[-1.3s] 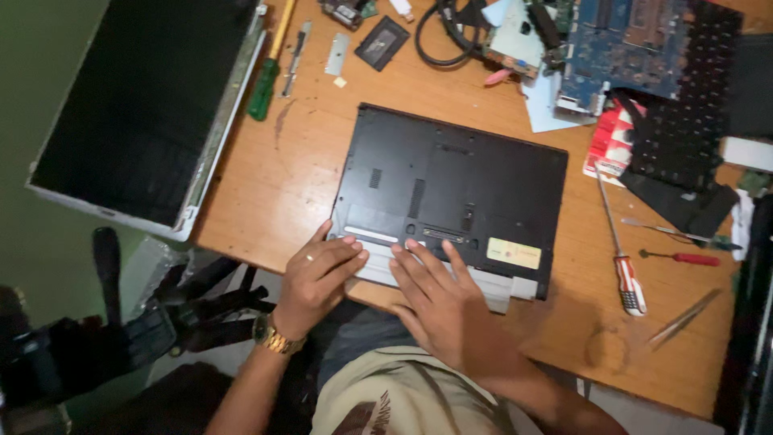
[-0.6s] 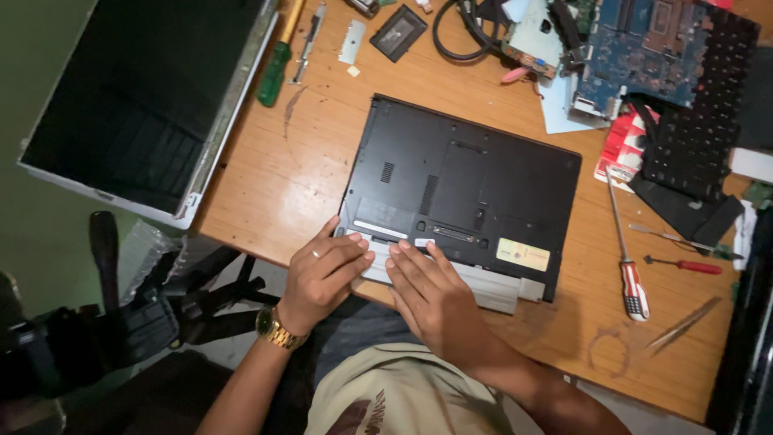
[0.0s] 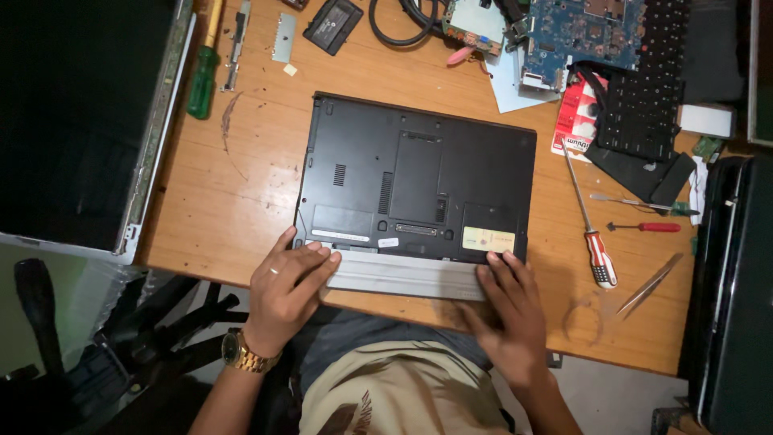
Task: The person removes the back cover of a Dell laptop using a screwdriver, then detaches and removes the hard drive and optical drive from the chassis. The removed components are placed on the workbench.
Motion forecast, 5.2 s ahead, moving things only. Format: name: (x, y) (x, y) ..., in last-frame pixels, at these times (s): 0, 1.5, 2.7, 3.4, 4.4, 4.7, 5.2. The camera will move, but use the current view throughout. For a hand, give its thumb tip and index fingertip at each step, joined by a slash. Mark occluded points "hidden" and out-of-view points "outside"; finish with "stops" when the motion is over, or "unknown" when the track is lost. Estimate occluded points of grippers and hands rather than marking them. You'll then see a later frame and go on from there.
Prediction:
silver laptop battery: (405, 277) (407, 289) (665, 277) (643, 254) (645, 238) stops
stars-and-stripes screwdriver: (589, 231) (589, 231) (589, 231) (589, 231) (597, 230) (693, 249) (564, 212)
left hand: (326, 267)/(338, 255) (326, 265)/(342, 254) (335, 260)/(318, 234) (323, 269)/(304, 247) (328, 271)/(306, 245) (334, 263)/(313, 242) (415, 238)/(414, 225)
right hand: (461, 303)/(480, 267) (462, 323)/(474, 279) (661, 337)/(706, 351) (670, 310)/(669, 326) (627, 253)/(638, 243) (771, 241)/outside (611, 208)/(619, 168)

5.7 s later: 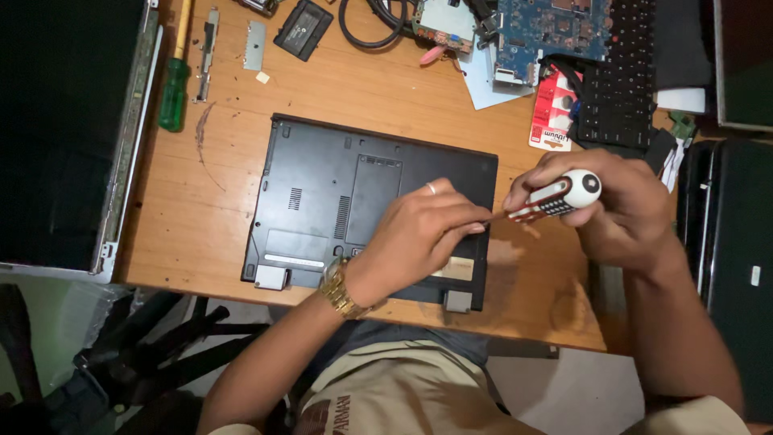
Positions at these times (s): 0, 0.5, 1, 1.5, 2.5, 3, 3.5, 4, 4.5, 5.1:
stars-and-stripes screwdriver: (525, 211) (520, 209) (532, 194) (530, 196) (519, 225) (521, 211) (517, 214) (513, 216) (500, 221) hidden
left hand: (476, 231)/(488, 215) (475, 231)/(483, 219) (479, 229)/(491, 221) (477, 228)/(489, 218) (457, 225)/(465, 224) (478, 238)/(474, 226) (478, 246)/(463, 229) (480, 251)/(463, 228) (470, 234)/(468, 226) (463, 242)/(474, 233)
right hand: (567, 210)/(535, 172) (560, 195)/(530, 168) (576, 173)/(540, 152) (574, 178)/(539, 155) (489, 230)/(498, 229) (504, 244)/(507, 190) (590, 201)/(581, 250) (488, 223)/(498, 220) (487, 220)/(489, 219) (543, 217)/(575, 259)

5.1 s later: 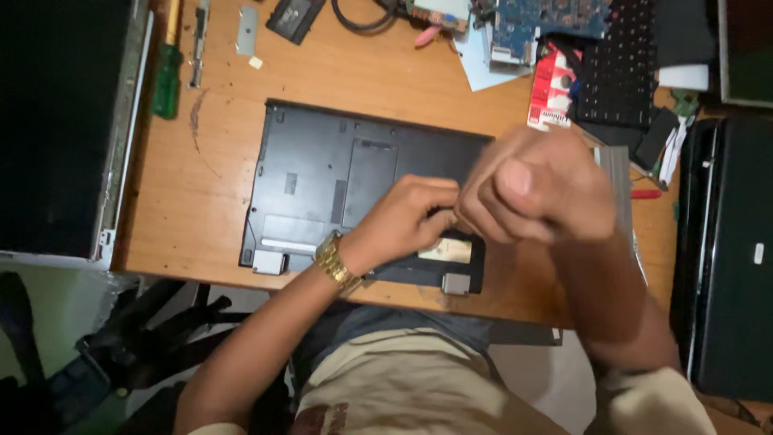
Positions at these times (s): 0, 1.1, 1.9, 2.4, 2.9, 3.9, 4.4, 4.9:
stars-and-stripes screwdriver: hidden (519, 192) (504, 202) (508, 195) (491, 211) (489, 218) (518, 202) (492, 189)
left hand: (458, 219)/(469, 210) (432, 294)/(427, 271) (447, 240)/(451, 224) (473, 210)/(467, 197) (478, 214)/(465, 204) (458, 211)/(455, 199) (473, 213)/(460, 204) (461, 202)/(455, 201)
right hand: (523, 171)/(561, 222) (515, 204)/(548, 204) (488, 216)/(513, 215) (498, 207)/(518, 209) (575, 241)/(522, 197) (626, 250)/(578, 211) (525, 225)/(554, 202) (502, 210)/(548, 190)

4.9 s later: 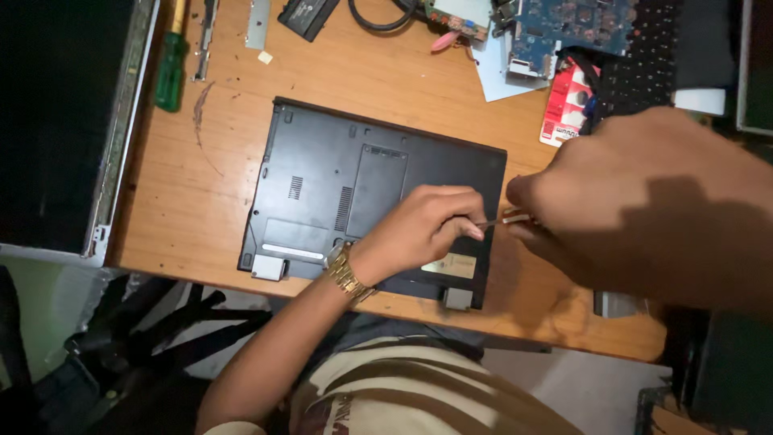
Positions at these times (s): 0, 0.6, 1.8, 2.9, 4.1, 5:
stars-and-stripes screwdriver: (516, 217) (492, 225) (537, 207) (456, 180) (427, 133) (463, 97)
left hand: (476, 223)/(471, 221) (477, 227)/(469, 219) (435, 237)/(418, 228) (300, 267)/(239, 238) (324, 301)/(265, 264) (323, 298)/(270, 263)
right hand: (525, 241)/(573, 223) (563, 241)/(539, 209) (524, 213)/(511, 206) (410, 205)/(413, 198) (384, 149)/(393, 143) (425, 116)/(428, 116)

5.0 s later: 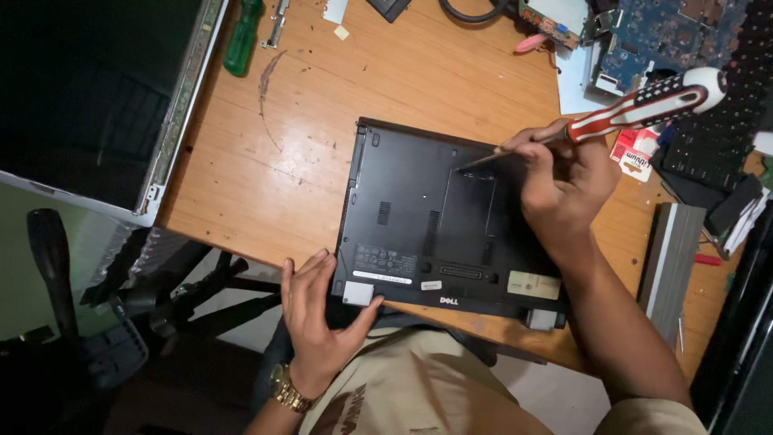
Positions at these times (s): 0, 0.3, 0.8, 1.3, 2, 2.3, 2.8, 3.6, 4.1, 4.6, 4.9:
stars-and-stripes screwdriver: (586, 128) (568, 134) (540, 127) (524, 111) (554, 94) (554, 110) (654, 126) (628, 141) (641, 145) (599, 136) (602, 135)
left hand: (375, 299)/(331, 258) (377, 299)/(333, 256) (392, 257)/(377, 233) (484, 167)/(483, 151) (490, 176)/(489, 151) (483, 176)/(488, 160) (493, 161)/(506, 152) (518, 180)/(533, 171) (511, 279)/(510, 218) (511, 220)/(493, 223) (537, 172)/(532, 164)
right hand: (533, 137)/(539, 139) (516, 141)/(524, 141) (523, 141)/(501, 147) (503, 148)/(509, 128) (514, 126)/(527, 103) (515, 151)/(510, 134) (597, 141)/(591, 135) (588, 151)/(579, 147) (592, 155)/(588, 151) (557, 153)/(556, 144) (558, 151)/(574, 140)

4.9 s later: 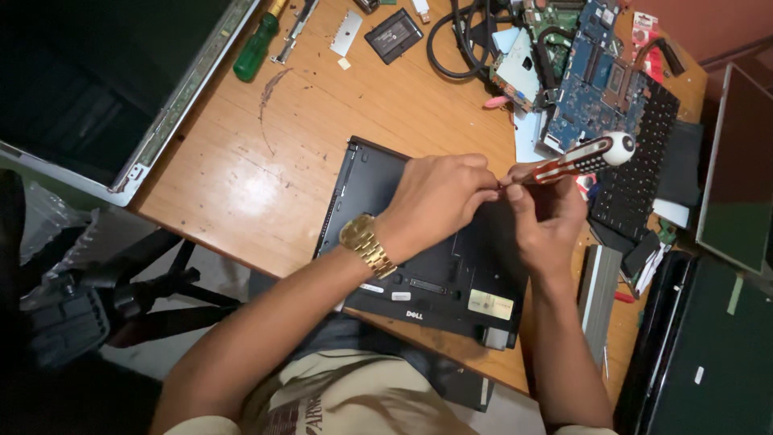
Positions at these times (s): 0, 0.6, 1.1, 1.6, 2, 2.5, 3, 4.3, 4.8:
stars-and-stripes screwdriver: (543, 173) (542, 183) (547, 167) (552, 162) (550, 172) (635, 218) (653, 233) (589, 254) (554, 279)
black laptop access cover: (435, 260) (435, 260) (435, 260) (435, 260) (435, 260) (440, 240) (432, 236) (274, 159) (281, 159)
left hand: (495, 196)/(491, 190) (485, 255)/(470, 248) (479, 348)/(458, 319) (442, 312)/(422, 308) (423, 286)/(421, 215) (411, 281)/(450, 201) (458, 199)/(443, 188) (296, 223)/(293, 204) (381, 326)/(372, 310)
right hand: (510, 183)/(522, 175) (509, 191)/(499, 184) (514, 183)/(520, 176) (522, 188)/(526, 170) (521, 181)/(530, 172) (587, 202)/(585, 206) (606, 222)/(604, 225) (572, 233)/(576, 234) (556, 293)/(549, 273)

